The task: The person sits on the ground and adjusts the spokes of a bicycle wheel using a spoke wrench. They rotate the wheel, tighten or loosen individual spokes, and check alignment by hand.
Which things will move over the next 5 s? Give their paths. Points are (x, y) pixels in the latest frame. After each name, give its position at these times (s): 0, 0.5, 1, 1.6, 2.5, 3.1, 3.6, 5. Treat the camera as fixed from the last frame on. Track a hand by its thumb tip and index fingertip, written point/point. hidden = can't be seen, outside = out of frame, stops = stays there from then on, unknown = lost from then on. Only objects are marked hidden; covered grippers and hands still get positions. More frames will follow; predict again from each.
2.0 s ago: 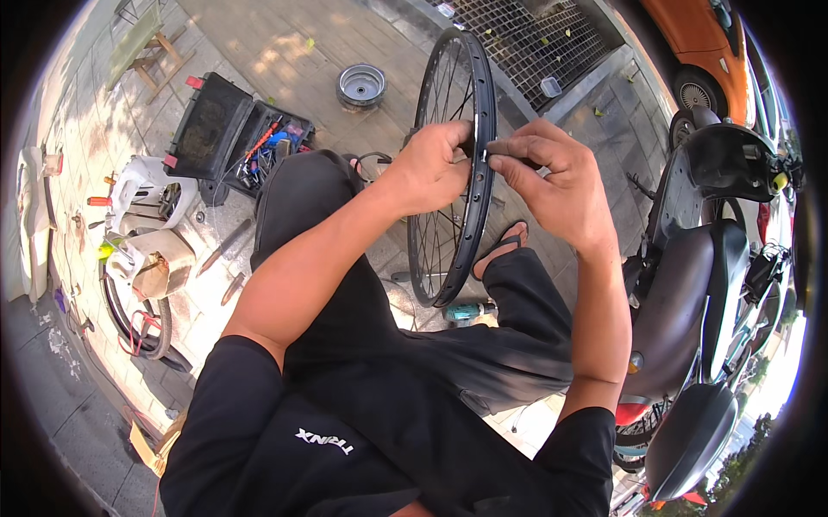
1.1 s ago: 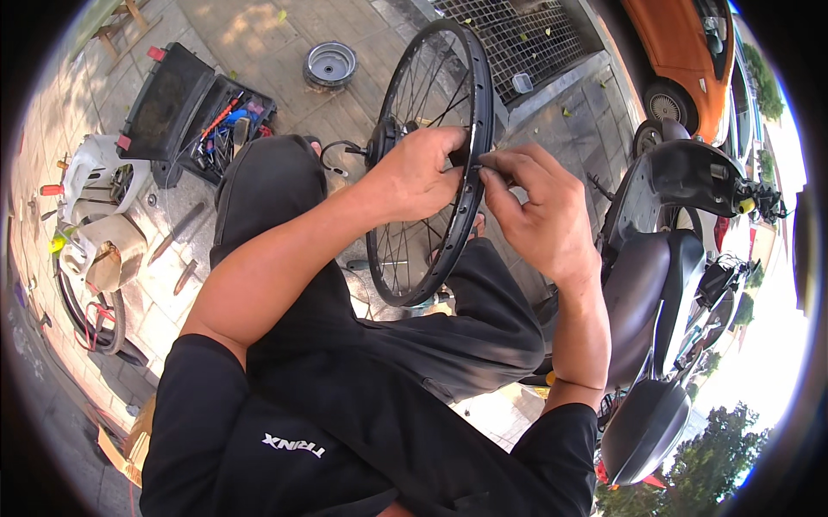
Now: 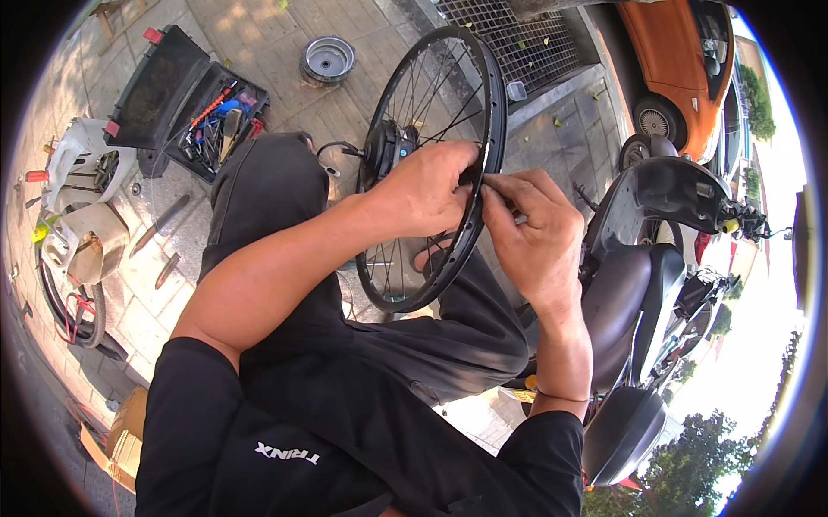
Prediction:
black spoked wheel with hub motor: (430, 168) (432, 169) (434, 169) (434, 167) (446, 178) (435, 209) (476, 173) (440, 204)
green-handled screwdriver: hidden hidden hidden hidden hidden (432, 279) (353, 270) (664, 495)
left hand: (461, 190)/(476, 175) (459, 193)/(476, 178) (461, 191)/(475, 176) (467, 194)/(477, 177) (465, 190)/(477, 183) (452, 156)/(461, 152) (461, 189)/(461, 191) (461, 204)/(469, 202)
right hand: (493, 196)/(493, 178) (496, 197)/(498, 181) (500, 196)/(498, 185) (498, 195)/(498, 184) (507, 204)/(503, 186) (478, 219)/(472, 219) (337, 276)/(333, 266) (604, 298)/(630, 261)

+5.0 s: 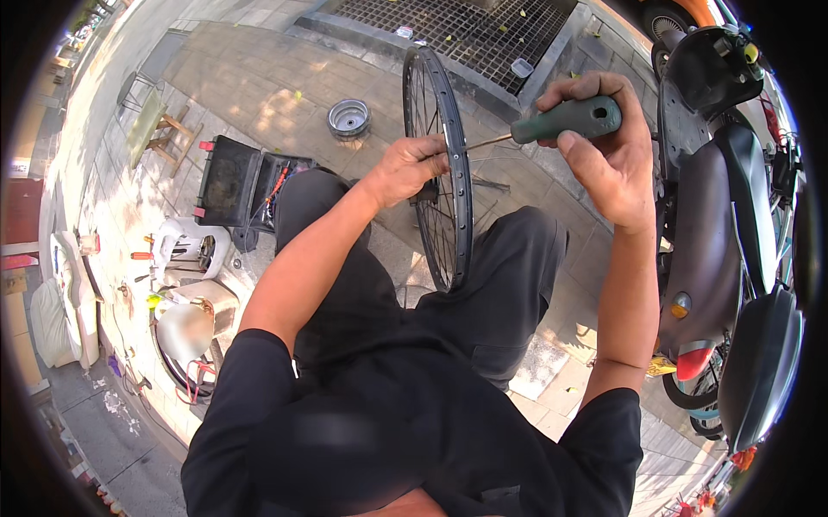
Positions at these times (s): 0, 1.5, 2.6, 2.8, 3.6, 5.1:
black spoked wheel with hub motor: (437, 168) (467, 148) stops
green-handled screwdriver: (546, 125) (366, 37) (483, 73) (488, 72) (500, 74) (521, 93)
left hand: (452, 159)/(464, 157) (493, 121)/(503, 121) (503, 144)/(524, 126) (505, 143)/(524, 126) (510, 141)/(524, 124) (510, 138)/(517, 129)
right hand: (573, 141)/(574, 90) (568, 80)/(574, 58) (594, 70)/(610, 48) (595, 69)/(612, 47) (605, 70)/(620, 49) (627, 89)/(641, 84)

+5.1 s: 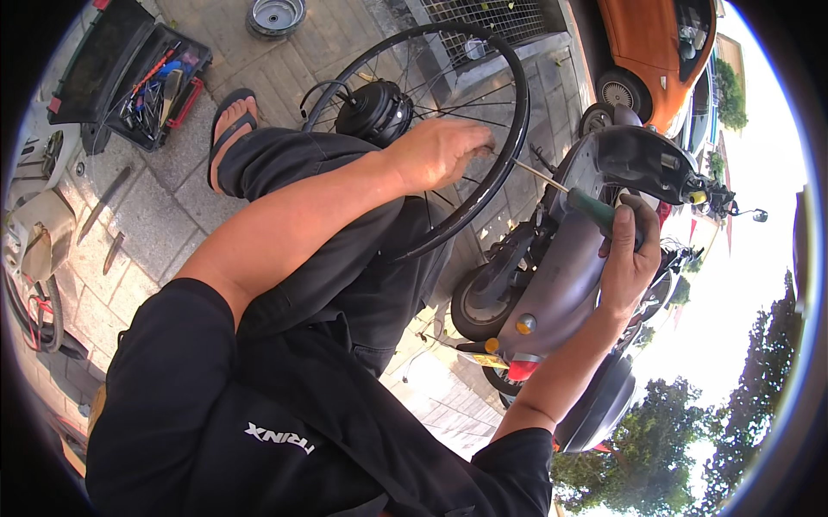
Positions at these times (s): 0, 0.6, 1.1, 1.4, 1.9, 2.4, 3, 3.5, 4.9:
green-handled screwdriver: (582, 200) (586, 196) (584, 196) (585, 200) (582, 203) (583, 208) (598, 217) (632, 261) (455, 270)
left hand: (472, 151)/(486, 148) (471, 149)/(486, 147) (472, 148)/(487, 146) (477, 151)/(487, 147) (479, 154)/(491, 147) (492, 159)/(497, 149) (484, 156)/(490, 146) (475, 141)/(473, 135) (452, 98)/(458, 95)
right hand: (620, 208)/(624, 200) (630, 207)/(638, 178) (623, 199)/(638, 178) (629, 202)/(640, 181) (624, 202)/(631, 182) (620, 211)/(634, 189) (613, 225)/(639, 185) (629, 186)/(636, 175) (456, 252)/(444, 255)

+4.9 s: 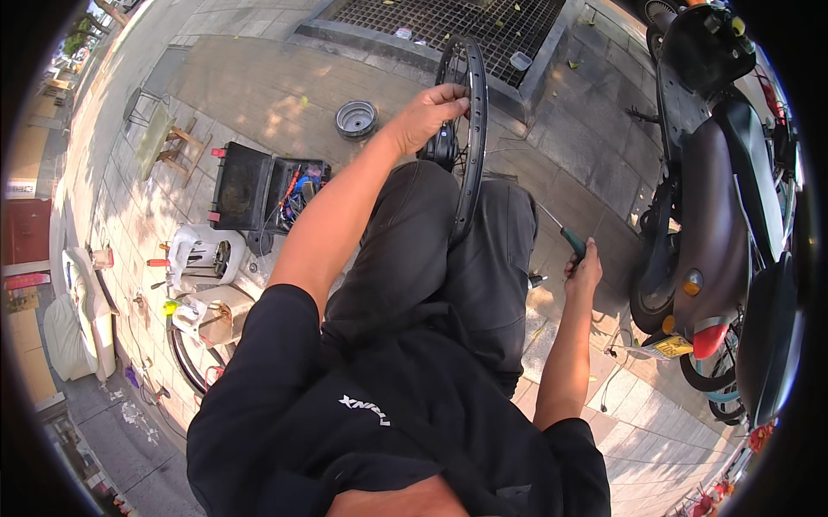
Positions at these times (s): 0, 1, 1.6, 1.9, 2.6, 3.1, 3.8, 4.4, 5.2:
black spoked wheel with hub motor: (455, 132) (421, 120) (408, 115) (405, 118) (408, 119) (405, 116) (413, 110) (427, 126) (438, 129)
green-handled screwdriver: (568, 237) (538, 202) (540, 213) (542, 219) (542, 219) (542, 219) (542, 219) (542, 219) hidden
thin metal spoke: hidden (499, 151) (499, 151) (512, 149) (468, 144) (462, 141) (427, 136) (416, 135) (405, 134)
left hand: (465, 100)/(475, 96) (387, 70)/(375, 67) (378, 81)/(362, 75) (368, 89)/(357, 79) (367, 86)/(361, 75) (366, 87)/(359, 76) (383, 84)/(370, 74) (413, 57)/(424, 70) (386, 131)/(391, 134)
right hand: (593, 237)/(584, 245) (529, 211)/(536, 205) (522, 185)/(524, 184) (543, 156)/(542, 156) (497, 140)/(494, 137) (495, 143)/(495, 140) (463, 135)/(464, 131) (448, 46)/(446, 34) (445, 61)/(445, 40)

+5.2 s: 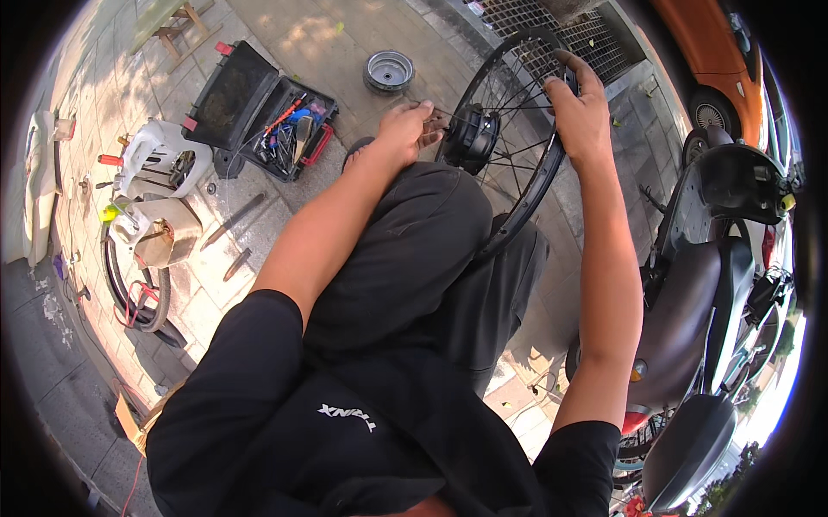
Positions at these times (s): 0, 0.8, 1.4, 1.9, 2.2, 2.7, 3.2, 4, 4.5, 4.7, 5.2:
black spoked wheel with hub motor: (502, 140) (512, 139) (521, 140) (516, 140) (508, 134) (499, 130) (505, 142) (497, 130) (491, 129) (491, 129) (498, 133)
thin metal spoke: (442, 114) (438, 119) (508, 122) (526, 151) (520, 157) (509, 159) (508, 164) (510, 163) (507, 160) (506, 162) (511, 165)
left hand: (427, 103)/(431, 107) (418, 104)/(421, 109) (495, 134)/(494, 124) (515, 149)/(519, 147) (512, 156)/(516, 152) (518, 160)/(512, 159) (518, 166)/(513, 165) (517, 161)/(514, 160) (502, 154)/(502, 152) (501, 162)/(501, 157) (506, 164)/(506, 160)
right hand: (555, 80)/(559, 57) (566, 85)/(571, 63) (562, 87)/(565, 62) (561, 90)/(565, 65) (542, 76)/(546, 50) (555, 161)/(547, 148) (525, 189)/(532, 186) (517, 185)/(539, 187) (512, 189)/(518, 194) (512, 191)/(514, 192) (519, 194)/(528, 205)

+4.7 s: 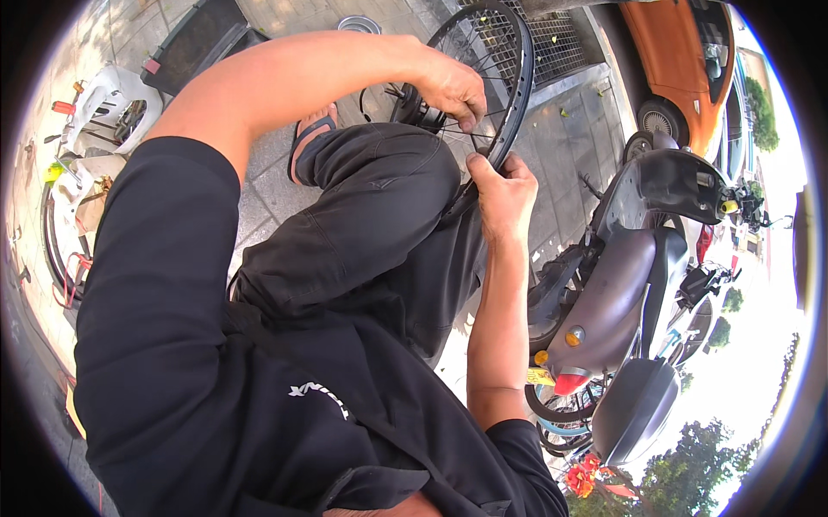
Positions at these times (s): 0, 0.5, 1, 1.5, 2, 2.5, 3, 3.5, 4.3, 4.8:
black spoked wheel with hub motor: (463, 101) (468, 105) (490, 125) (491, 122) (482, 103) (477, 114) (468, 121) (476, 127) (483, 122) (482, 128)
thin metal spoke: (468, 133) (473, 136) (495, 147) hidden hidden hidden hidden hidden (485, 147) (485, 147)
left hand: (467, 131)/(466, 127) (471, 134)/(469, 131) (494, 151)/(483, 160) (490, 153)/(497, 152) (493, 116)/(497, 125) (484, 139)/(487, 148) (477, 160)/(482, 170) (487, 167)/(488, 181) (503, 164)/(498, 172) (493, 164)/(475, 164)
right hand: (478, 158)/(478, 159) (484, 161)/(488, 172) (498, 166)/(504, 173) (495, 171)/(483, 165) (497, 124)/(484, 121) (482, 128)/(476, 137) (461, 139)/(471, 155) (473, 141)/(471, 150) (473, 130)/(481, 143) (470, 121)/(476, 134)

